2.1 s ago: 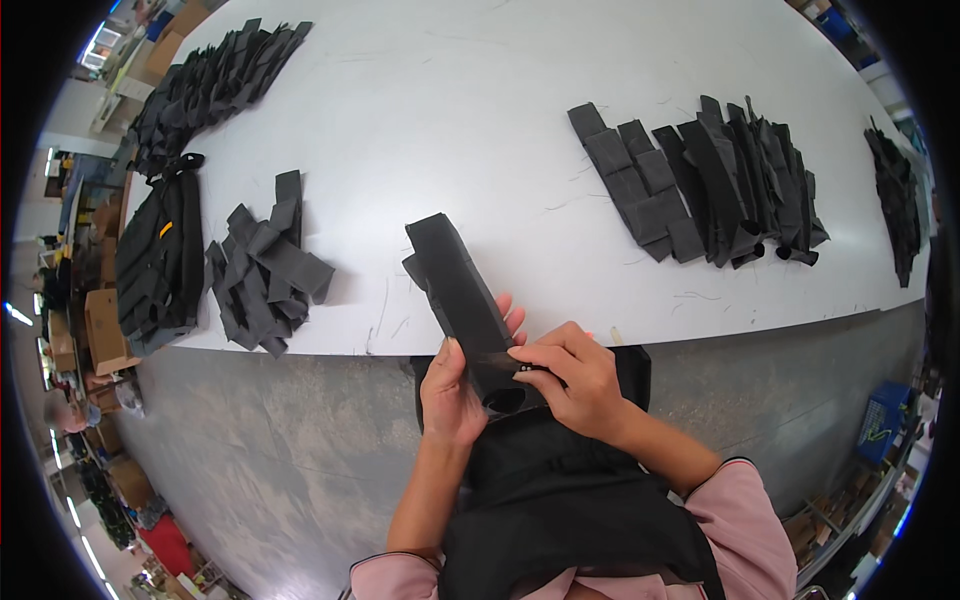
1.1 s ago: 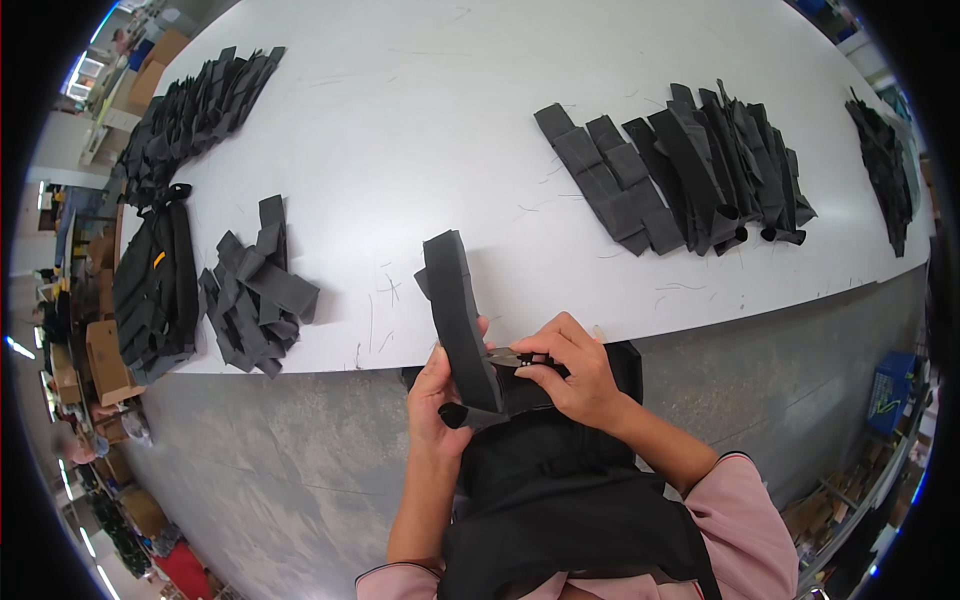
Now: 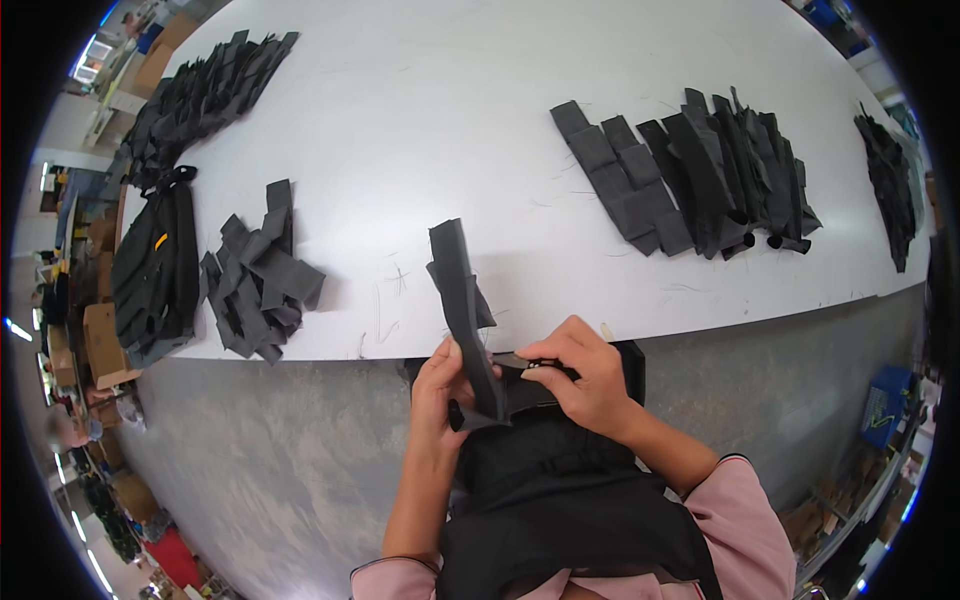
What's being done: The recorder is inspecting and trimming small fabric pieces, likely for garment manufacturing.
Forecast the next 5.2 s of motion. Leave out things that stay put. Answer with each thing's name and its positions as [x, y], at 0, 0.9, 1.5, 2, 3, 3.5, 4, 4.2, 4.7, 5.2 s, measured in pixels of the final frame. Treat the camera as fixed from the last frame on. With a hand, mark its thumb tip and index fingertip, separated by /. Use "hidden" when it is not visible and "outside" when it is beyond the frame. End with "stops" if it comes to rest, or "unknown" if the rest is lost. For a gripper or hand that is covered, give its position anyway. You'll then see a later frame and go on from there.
dark gray fabric strip with loops: [463, 322] [458, 341] [453, 340] [464, 342] [476, 344] [463, 332] [476, 333] [479, 337] [478, 347] [483, 348]
black thread snips: [533, 363] [491, 393] [499, 390] [487, 391] [494, 397] [521, 388] [533, 323] [532, 317] [532, 326] [542, 332]
left hand: [458, 346]/[472, 343] [468, 343]/[470, 369] [462, 349]/[473, 356] [461, 352]/[490, 352] [481, 347]/[502, 356] [433, 335]/[482, 313] [488, 342]/[477, 321] [495, 347]/[480, 326] [490, 354]/[475, 331] [493, 358]/[483, 332]
right hand: [532, 372]/[527, 350] [495, 397]/[485, 382] [509, 389]/[490, 378] [504, 391]/[483, 379] [502, 397]/[492, 386] [502, 400]/[499, 370] [538, 331]/[535, 302] [534, 324]/[532, 296] [536, 334]/[534, 307] [549, 336]/[547, 317]

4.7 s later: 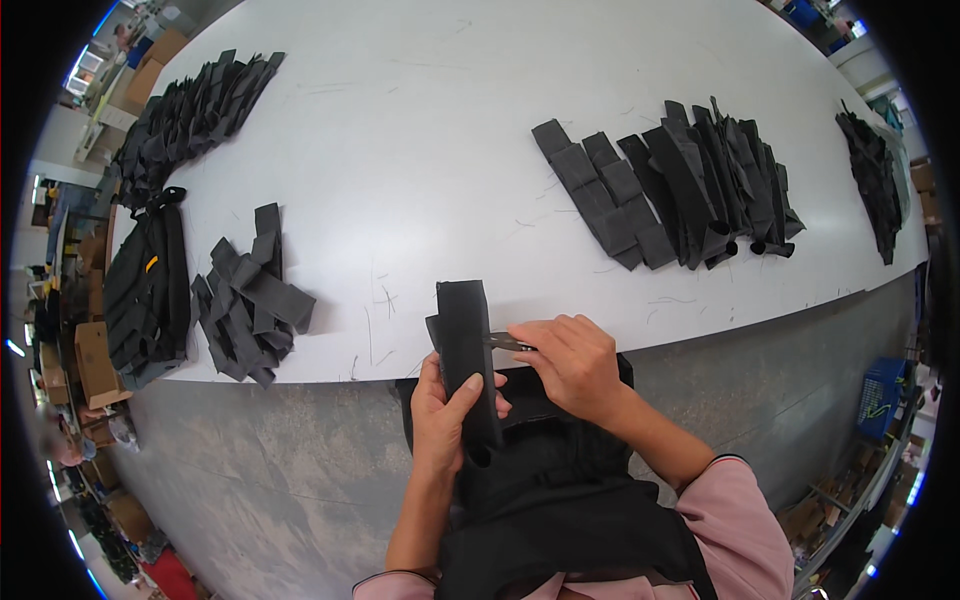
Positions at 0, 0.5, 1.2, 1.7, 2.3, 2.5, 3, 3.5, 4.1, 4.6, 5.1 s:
dark gray fabric strip with loops: [466, 367] [472, 369] [481, 372] [505, 391] [487, 405] [485, 408] [482, 418] [484, 414] [477, 425] [487, 377] [488, 374]
black thread snips: [519, 345] [528, 351] [498, 349] [539, 316] [520, 326] [527, 324] [540, 330] [554, 325] [551, 341] [541, 336] [550, 330]
left hand: [479, 374]/[464, 352] [482, 377]/[471, 352] [494, 380]/[478, 355] [479, 367]/[497, 319] [467, 368]/[506, 345] [467, 367]/[512, 357] [465, 373]/[520, 374] [473, 373]/[515, 361] [475, 380]/[517, 365] [503, 377]/[493, 340] [502, 379]/[491, 341]
right hand: [523, 353]/[520, 327] [535, 354]/[532, 336] [508, 362]/[504, 338] [511, 343]/[499, 329] [527, 338]/[514, 319] [526, 333]/[523, 310] [549, 335]/[536, 317] [553, 338]/[550, 321] [552, 346]/[546, 331] [542, 346]/[543, 324] [545, 338]/[546, 320]

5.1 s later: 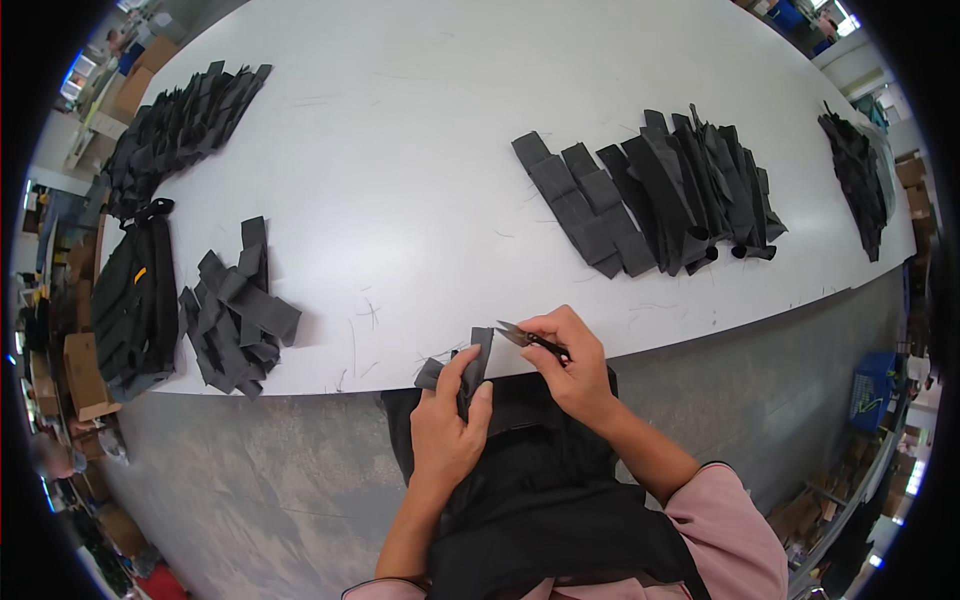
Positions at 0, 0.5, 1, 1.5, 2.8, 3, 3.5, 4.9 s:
dark gray fabric strip with loops: [470, 384] [499, 401] [463, 403] [466, 403] [462, 387] [462, 381] [451, 369] [465, 387]
black thread snips: [530, 339] [517, 301] [505, 381] [506, 382] [493, 396] [494, 360] [491, 381] [481, 394]
left hand: [483, 389]/[472, 351] [450, 410]/[416, 343] [473, 388]/[459, 365] [478, 388]/[459, 358] [461, 379]/[464, 366] [462, 379]/[464, 357] [454, 375]/[440, 337] [471, 404]/[452, 351]
right hand: [526, 347]/[526, 329] [494, 315]/[491, 318] [512, 385]/[506, 363] [512, 380]/[501, 366] [482, 387]/[482, 375] [473, 377]/[471, 357] [495, 391]/[495, 369] [492, 399]/[484, 383]

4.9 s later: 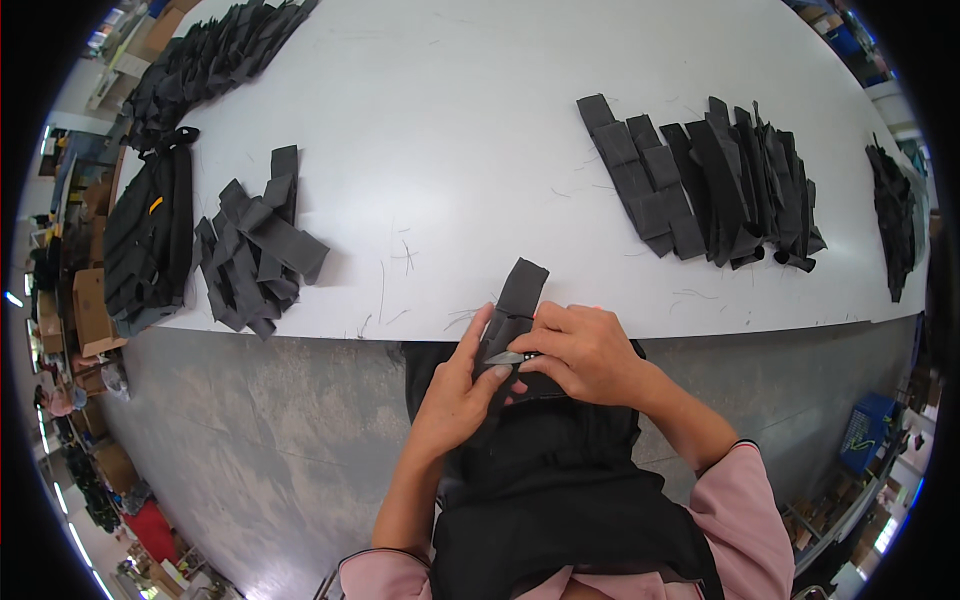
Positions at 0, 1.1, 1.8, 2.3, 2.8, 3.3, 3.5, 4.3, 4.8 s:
dark gray fabric strip with loops: [499, 348] [499, 346] [502, 351] [504, 353] [505, 351] [508, 348] [508, 349] [515, 354] [518, 356]
black thread snips: [519, 358] [546, 323] [567, 321] [561, 329] [561, 329] [567, 327] [563, 328] [536, 330] [545, 335]
left hand: [504, 367]/[489, 309] [507, 365]/[504, 322] [509, 372]/[508, 328] [512, 369]/[509, 328] [514, 368]/[509, 326] [517, 368]/[513, 323] [515, 369]/[510, 321] [519, 374]/[507, 320] [521, 376]/[509, 319]
right hand: [529, 365]/[524, 347] [555, 332]/[555, 308] [559, 338]/[562, 315] [564, 337]/[564, 316] [569, 341]/[570, 319] [566, 333]/[569, 313] [565, 336]/[570, 316] [551, 339]/[538, 315] [560, 345]/[549, 319]

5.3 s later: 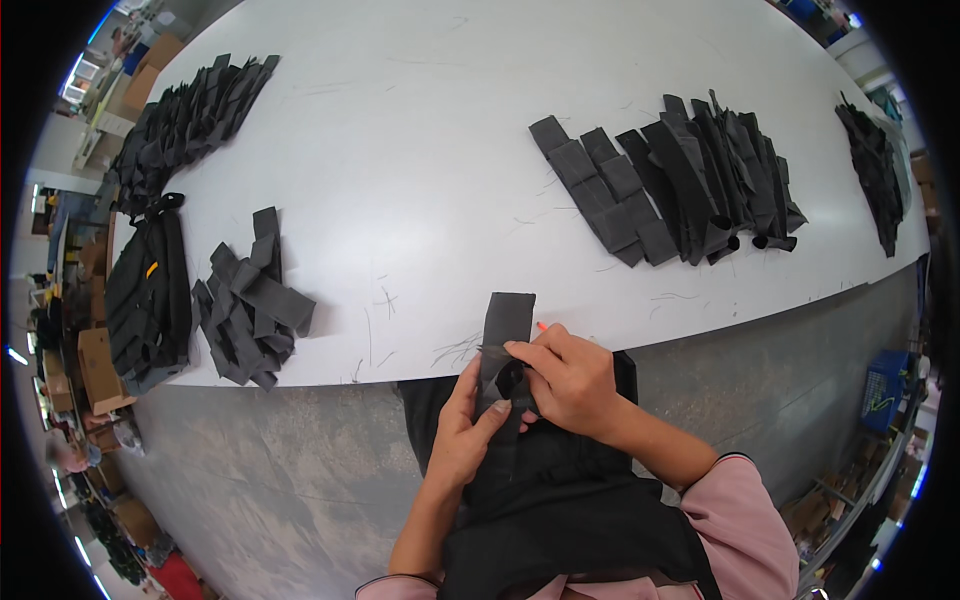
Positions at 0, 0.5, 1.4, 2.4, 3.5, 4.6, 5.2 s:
dark gray fabric strip with loops: [502, 384] [498, 379] [484, 392] [427, 326] [429, 319] [442, 323] [440, 310]
black thread snips: [518, 358] [517, 347] [513, 310] [507, 401] [485, 412] [513, 415] [509, 387]
left hand: [507, 402]/[493, 350] [502, 395]/[496, 357] [455, 402]/[503, 361] [409, 314]/[416, 299] [415, 311]/[425, 292] [427, 308]/[435, 292] [435, 308]/[436, 281]
right hand: [536, 364]/[515, 344] [519, 357]/[516, 338] [515, 324]/[515, 307] [515, 409]/[510, 390] [499, 418]/[487, 401] [523, 427]/[512, 409] [501, 397]/[495, 384]

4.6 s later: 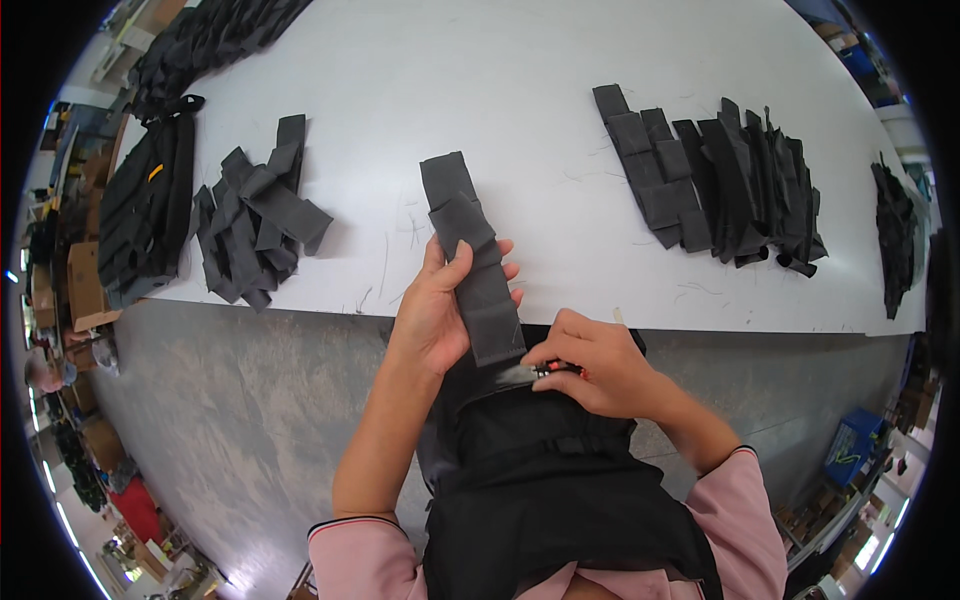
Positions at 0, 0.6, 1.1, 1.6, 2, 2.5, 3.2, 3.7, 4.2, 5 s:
dark gray fabric strip with loops: [474, 259] [477, 244] [461, 261] [467, 267] [470, 265] [458, 266] [471, 270] [507, 314] [514, 351] [498, 327]
black thread snips: [534, 372] [535, 341] [557, 326] [533, 338] [532, 336] [508, 347] [511, 350] [545, 302] [503, 249] [561, 318]
left hand: [463, 240]/[472, 226] [476, 239]/[476, 214] [454, 239]/[456, 220] [463, 248]/[460, 227] [470, 251]/[461, 225] [455, 258]/[445, 227] [462, 265]/[459, 233] [498, 329]/[477, 267] [535, 343]/[512, 327] [499, 334]/[486, 320]
right hand: [542, 387]/[536, 365] [523, 351]/[522, 335] [544, 346]/[552, 311] [536, 348]/[533, 322] [542, 349]/[542, 325] [518, 365]/[527, 344] [515, 363]/[517, 346] [521, 292]/[512, 276] [485, 267]/[483, 283] [555, 327]/[556, 300]

